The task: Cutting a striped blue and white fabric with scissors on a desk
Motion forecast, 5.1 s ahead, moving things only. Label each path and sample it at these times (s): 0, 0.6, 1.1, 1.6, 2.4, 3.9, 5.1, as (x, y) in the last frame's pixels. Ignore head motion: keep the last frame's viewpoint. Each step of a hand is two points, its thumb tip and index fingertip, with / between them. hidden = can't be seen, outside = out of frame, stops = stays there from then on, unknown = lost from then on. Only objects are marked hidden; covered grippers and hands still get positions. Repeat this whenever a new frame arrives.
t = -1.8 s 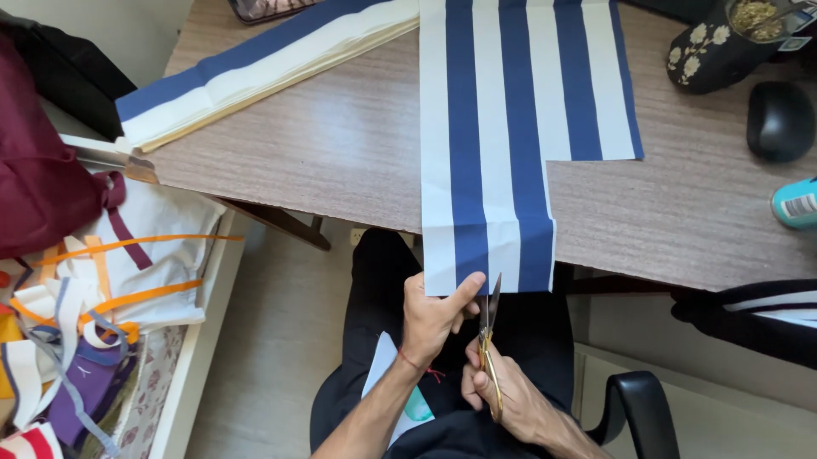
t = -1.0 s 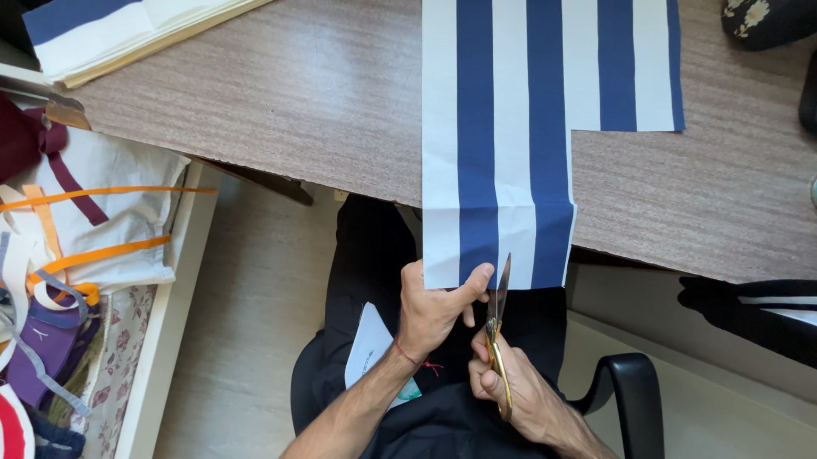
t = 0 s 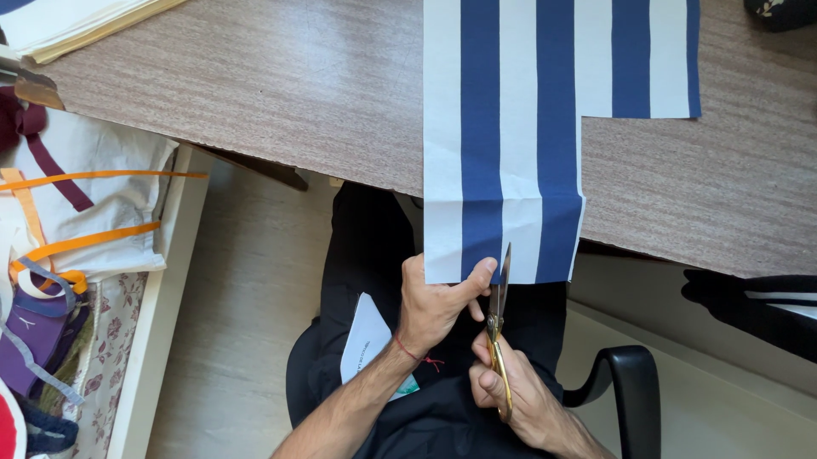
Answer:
gold-handled scissors: (494, 328) (497, 330) (496, 332) (498, 334) (499, 335) (501, 342) (505, 343)
blue and white striped fabric sheet: (539, 102) (540, 106) (538, 106) (540, 117) (540, 116) (547, 122) (549, 130)
left hand: (494, 263)/(484, 286) (495, 266)/(485, 286) (495, 270)/(486, 293) (495, 291)/(482, 316) (495, 291)/(482, 318) (497, 292)/(492, 251) (498, 309)/(493, 265)
right hand: (481, 373)/(484, 370) (478, 376)/(488, 376) (477, 375)/(487, 375) (485, 385)/(481, 376) (481, 385)/(484, 379) (489, 389)/(492, 385) (489, 384)/(491, 383)

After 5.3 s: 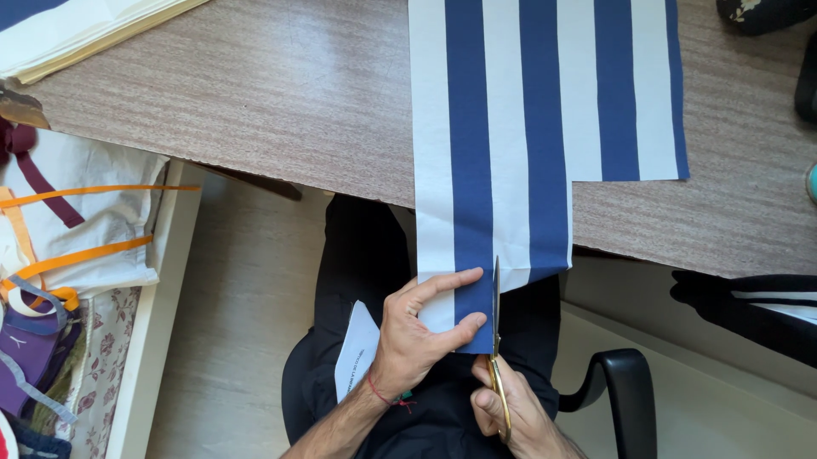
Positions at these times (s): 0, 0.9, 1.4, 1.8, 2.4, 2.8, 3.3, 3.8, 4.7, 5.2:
blue and white striped fabric sheet: (529, 138) (532, 146) (530, 146) (531, 148) (530, 151) (529, 150) (534, 129) (542, 140) (543, 142) (558, 148)
left hand: (483, 316)/(478, 272) (484, 332)/(480, 289) (480, 332)/(477, 290) (482, 338)/(479, 295) (482, 346)/(480, 305) (483, 344)/(477, 305) (488, 289)/(477, 224) (491, 309)/(478, 244) (488, 310)/(479, 246) (495, 324)/(486, 263)
right hand: (477, 390)/(470, 385) (483, 387)/(458, 337) (476, 384)/(457, 335) (483, 383)/(459, 349) (480, 380)/(460, 352) (481, 379)/(459, 355) (488, 393)/(486, 387) (489, 396)/(481, 387) (475, 393)/(478, 389) (489, 387)/(456, 360)

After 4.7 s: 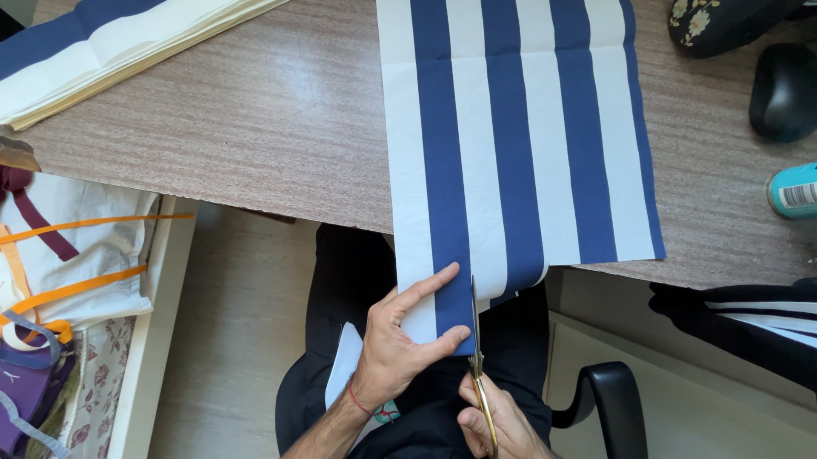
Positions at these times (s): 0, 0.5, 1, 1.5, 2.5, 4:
blue and white striped fabric sheet: (511, 166) (525, 171) (527, 172) (532, 179) stops
left hand: (466, 330)/(455, 267) (473, 343)/(463, 283) (474, 346)/(462, 284) (478, 359)/(470, 297) (473, 360)/(465, 300) (469, 380)/(465, 319)
right hand: (460, 413)/(467, 409) (473, 407)/(444, 380) (467, 406)/(447, 388) (477, 404)/(445, 363) (468, 397)/(444, 355) (467, 396)/(448, 359)

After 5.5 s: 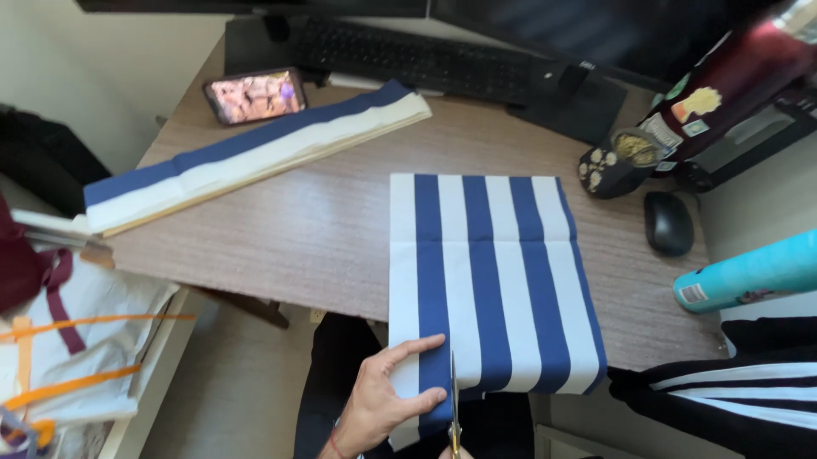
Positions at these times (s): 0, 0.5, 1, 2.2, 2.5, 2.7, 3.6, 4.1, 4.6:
left hand: (444, 392)/(444, 340) (433, 396)/(434, 345) (438, 403)/(435, 349) (440, 410)/(441, 356) (438, 411)/(439, 358) (437, 412)/(438, 358) (445, 431)/(445, 375) stops

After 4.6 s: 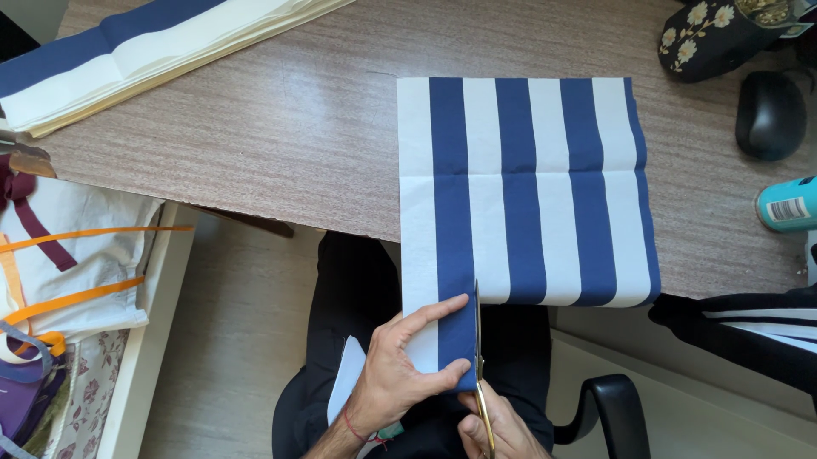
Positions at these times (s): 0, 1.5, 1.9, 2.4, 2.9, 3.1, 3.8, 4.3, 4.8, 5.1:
blue and white striped fabric sheet: (520, 208) (532, 208) (540, 219) (528, 220) (529, 220) (529, 220) (539, 232) stops
left hand: (465, 362)/(465, 300) (466, 339)/(459, 276) (479, 317)/(468, 253) (472, 326)/(458, 262) (470, 327)/(458, 264) (470, 328)/(458, 264) (478, 343)/(468, 279) stops
right hand: (465, 417)/(440, 369) (467, 416)/(470, 415) (482, 418)/(471, 410) (474, 420)/(465, 412) (471, 420)/(468, 415) (467, 421)/(464, 415) (483, 414)/(441, 378) (474, 410)/(437, 372) stops

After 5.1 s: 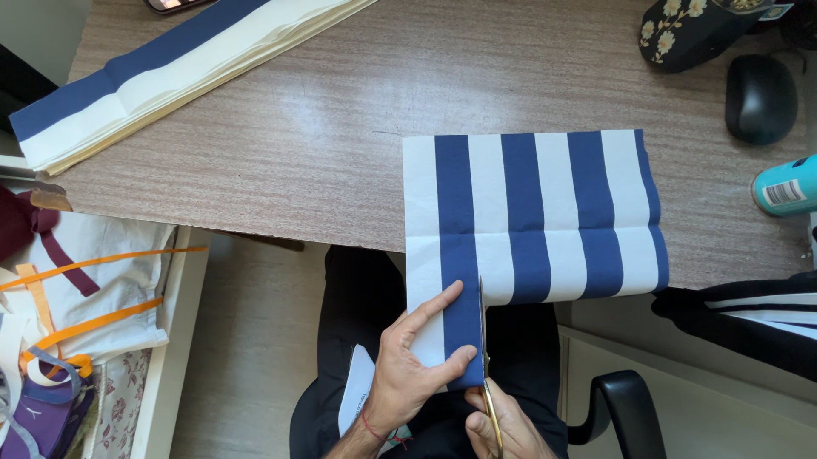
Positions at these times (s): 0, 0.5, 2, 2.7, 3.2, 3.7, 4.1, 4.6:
gold-handled scissors: (485, 365) (493, 361) (484, 361) (464, 323) (462, 329) (464, 333) stops
blue and white striped fabric sheet: (529, 232) (540, 243) (535, 234) (491, 199) (487, 213) stops
left hand: (473, 347)/(461, 284) (482, 361)/(472, 295) (468, 310)/(462, 241) (436, 251)/(407, 184) (434, 276)/(413, 208) (435, 277)/(417, 209) stops
right hand: (471, 413)/(443, 372) (493, 416)/(448, 385) (479, 410)/(478, 411) (468, 369)/(468, 375) (468, 378)/(467, 381) (464, 382)/(468, 384) (460, 384)/(465, 387) (456, 388)/(463, 390)

